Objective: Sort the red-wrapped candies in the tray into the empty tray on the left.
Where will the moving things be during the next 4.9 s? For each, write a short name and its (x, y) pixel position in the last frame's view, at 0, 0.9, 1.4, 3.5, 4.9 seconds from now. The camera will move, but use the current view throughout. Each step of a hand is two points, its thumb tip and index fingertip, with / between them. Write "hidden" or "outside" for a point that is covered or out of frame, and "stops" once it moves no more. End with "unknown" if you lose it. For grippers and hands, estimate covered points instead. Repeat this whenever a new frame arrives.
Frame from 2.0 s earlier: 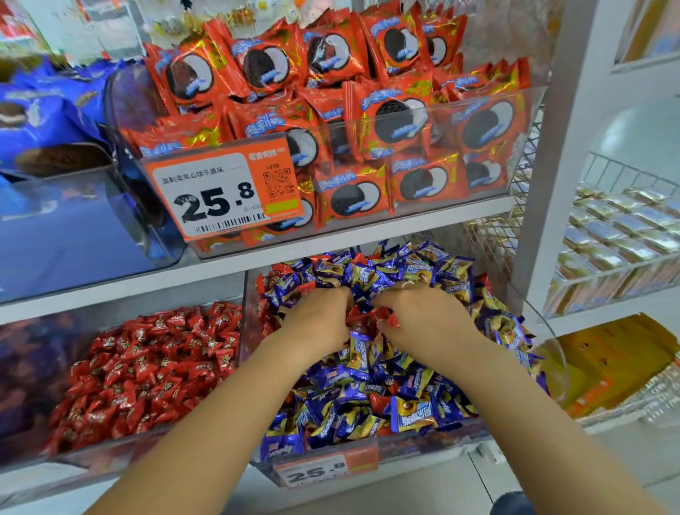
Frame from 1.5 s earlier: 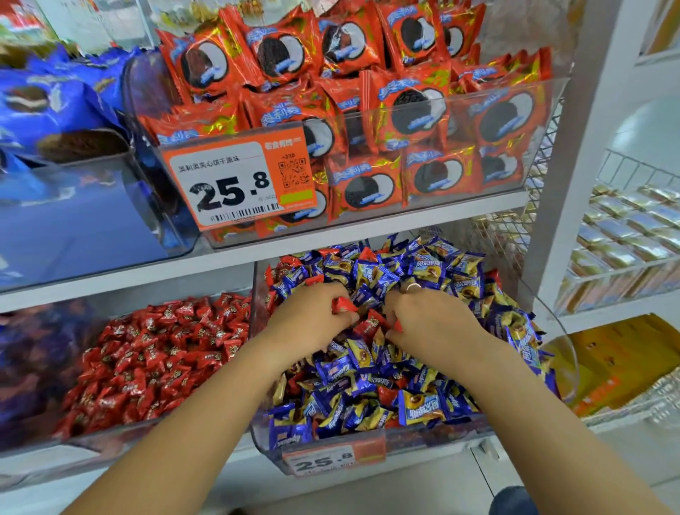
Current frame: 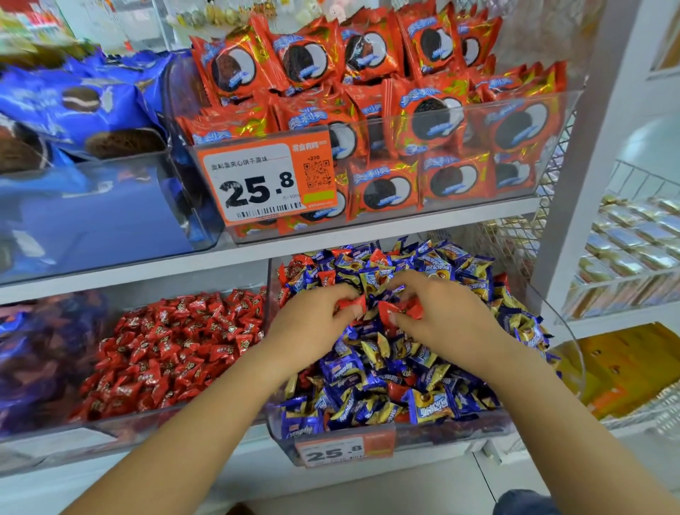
left hand: (364, 301)/(365, 297) (108, 302)/(149, 309) (291, 361)/(312, 345) (475, 388)/(484, 375) (418, 378)/(410, 357)
right hand: (382, 309)/(381, 284) (170, 334)/(191, 303) (410, 371)/(405, 357) (537, 322)/(523, 314) (453, 371)/(437, 345)

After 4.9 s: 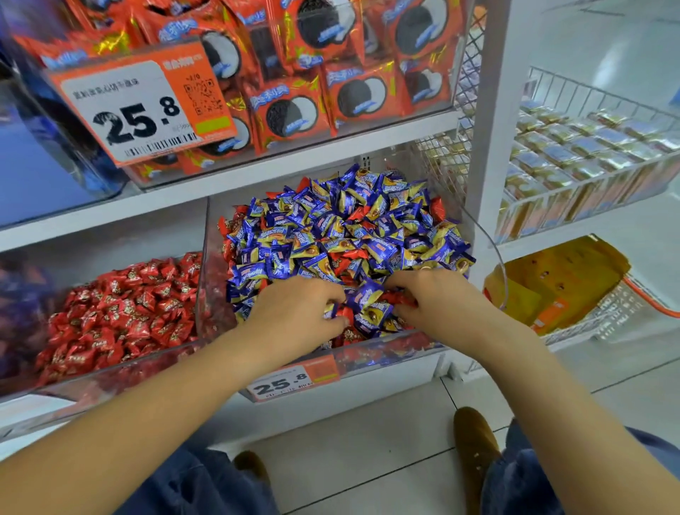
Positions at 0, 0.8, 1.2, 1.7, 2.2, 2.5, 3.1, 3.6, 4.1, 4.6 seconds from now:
handful of red-wrapped candies: (344, 315) (262, 278) (259, 284) (278, 287) (313, 241) (320, 276) (331, 257) (356, 213) (368, 232) (331, 235)
handful of red-wrapped candies: (397, 297) (393, 261) (378, 258) (362, 255) (357, 265) (407, 243) (367, 232) (421, 224) (424, 227) (370, 240)
left hand: (355, 307)/(349, 290) (276, 253)/(271, 274) (261, 274)/(262, 274) (287, 286)/(269, 290) (338, 237)/(330, 245) (322, 280)/(320, 286) (343, 247)/(337, 251) (358, 219)/(356, 202) (360, 229)/(365, 227) (359, 223)/(357, 228)
right hand: (389, 297)/(376, 276) (403, 237)/(386, 252) (362, 233)/(377, 264) (357, 252)/(345, 235) (345, 272)/(370, 278) (391, 253)/(414, 260) (373, 233)/(362, 220) (404, 225)/(413, 220) (412, 226)/(409, 225) (340, 247)/(354, 237)

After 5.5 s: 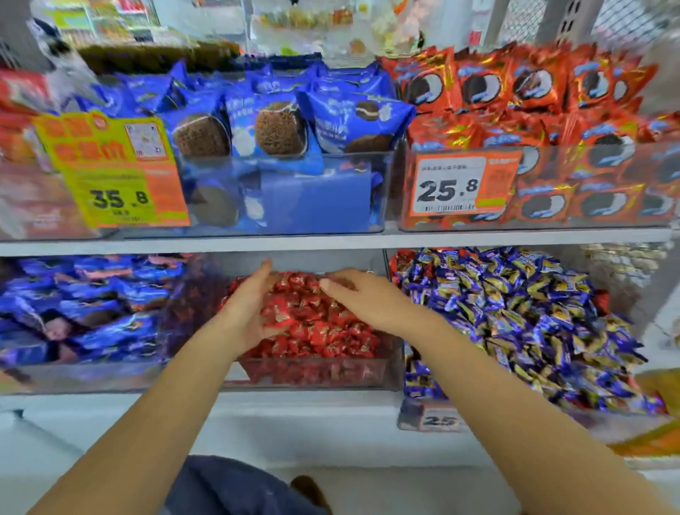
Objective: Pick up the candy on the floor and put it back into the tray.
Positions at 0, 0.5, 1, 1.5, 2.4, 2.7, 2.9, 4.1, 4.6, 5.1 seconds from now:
left hand: (273, 257)/(295, 275) (412, 303)/(396, 288) (404, 310)/(393, 279) (403, 309)/(399, 285) (403, 308)/(404, 289) (402, 309)/(397, 280) (403, 310)/(392, 282) (404, 310)/(395, 291) (468, 321)/(472, 299) (534, 378)/(528, 349)
right hand: (319, 281)/(328, 278) (454, 331)/(451, 305) (388, 299)/(385, 268) (413, 299)/(424, 281) (540, 328)/(508, 294) (399, 297)/(390, 285) (387, 308)/(393, 296) (510, 310)/(506, 285) (589, 327)/(591, 334) (575, 404)/(559, 369)

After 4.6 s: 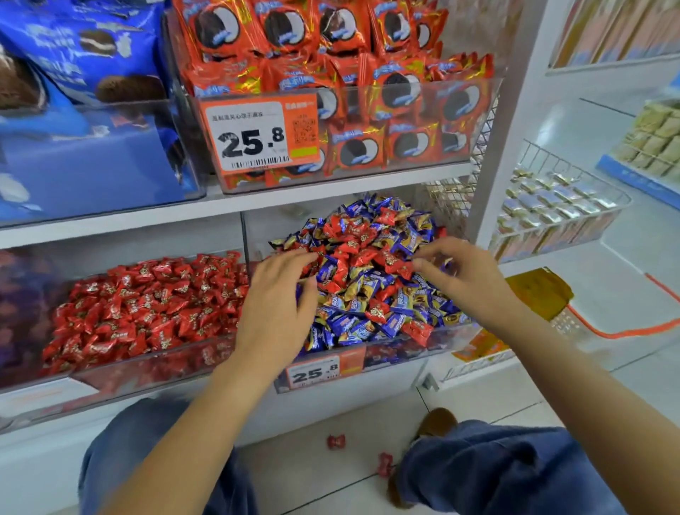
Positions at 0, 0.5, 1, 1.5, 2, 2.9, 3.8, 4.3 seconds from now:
handful of red-wrapped candies: hidden hidden hidden (351, 247) (302, 238) (329, 247) (251, 259) (123, 300)
handful of red-wrapped candies: hidden (411, 321) (427, 263) (380, 267) (390, 256) (378, 278) (337, 241) (157, 280)
left hand: (312, 276)/(316, 253) (381, 315)/(377, 290) (311, 262)/(331, 253) (367, 254)/(354, 236) (320, 230)/(303, 249) (338, 247)/(331, 242) (257, 231)/(269, 238) (116, 249)/(149, 262)
right hand: (411, 260)/(413, 265) (413, 329)/(402, 301) (406, 260)/(407, 256) (365, 276)/(378, 246) (392, 248)/(393, 248) (356, 293)/(372, 258) (344, 238)/(341, 227) (133, 285)/(149, 261)

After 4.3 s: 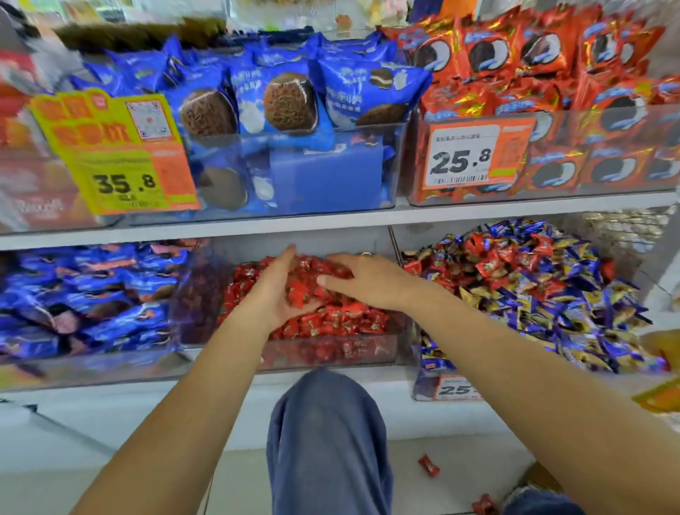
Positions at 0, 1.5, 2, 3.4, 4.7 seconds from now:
handful of red-wrapped candies: hidden hidden (497, 273) (482, 264) (459, 277)
handful of red-wrapped candies: hidden hidden (542, 297) (567, 261) hidden
left hand: (301, 245)/(319, 258) (492, 321)/(499, 306) (514, 285)/(508, 251) (496, 254)/(492, 253) (459, 275)/(460, 272)
right hand: (317, 278)/(320, 258) (650, 338)/(641, 334) (558, 294)/(540, 273) (559, 249)/(562, 262) (569, 315)/(506, 271)

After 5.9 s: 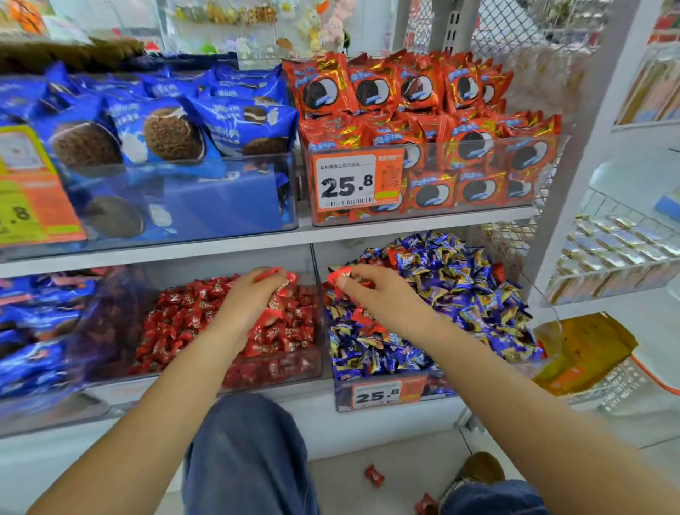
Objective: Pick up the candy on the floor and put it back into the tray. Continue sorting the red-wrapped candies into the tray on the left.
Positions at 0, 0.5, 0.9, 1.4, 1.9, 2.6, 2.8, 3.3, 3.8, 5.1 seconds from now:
small red-wrapped candy: (374, 476) (374, 476) (374, 476) (374, 476) (380, 479) (380, 485) (381, 486) (424, 485) (421, 416) hidden
small red-wrapped candy: (426, 504) (426, 504) (426, 504) (426, 504) (427, 502) (428, 511) (428, 509) (428, 502) (428, 421) hidden
left hand: (290, 270)/(293, 274) (189, 268)/(222, 278) (349, 440)/(366, 461) (375, 485)/(378, 479) (382, 488)/(381, 474) (375, 498)/(379, 495) (380, 499)/(375, 500) (426, 487)/(427, 493) (421, 421)/(430, 416) (353, 293)/(363, 268)
right hand: (340, 274)/(336, 276) (306, 276)/(291, 281) (460, 457)/(449, 463) (453, 514)/(448, 506) (445, 511)/(435, 496) outside/(429, 508) outside (430, 502)/(431, 502) (424, 439)/(430, 444) (380, 321)/(373, 314)

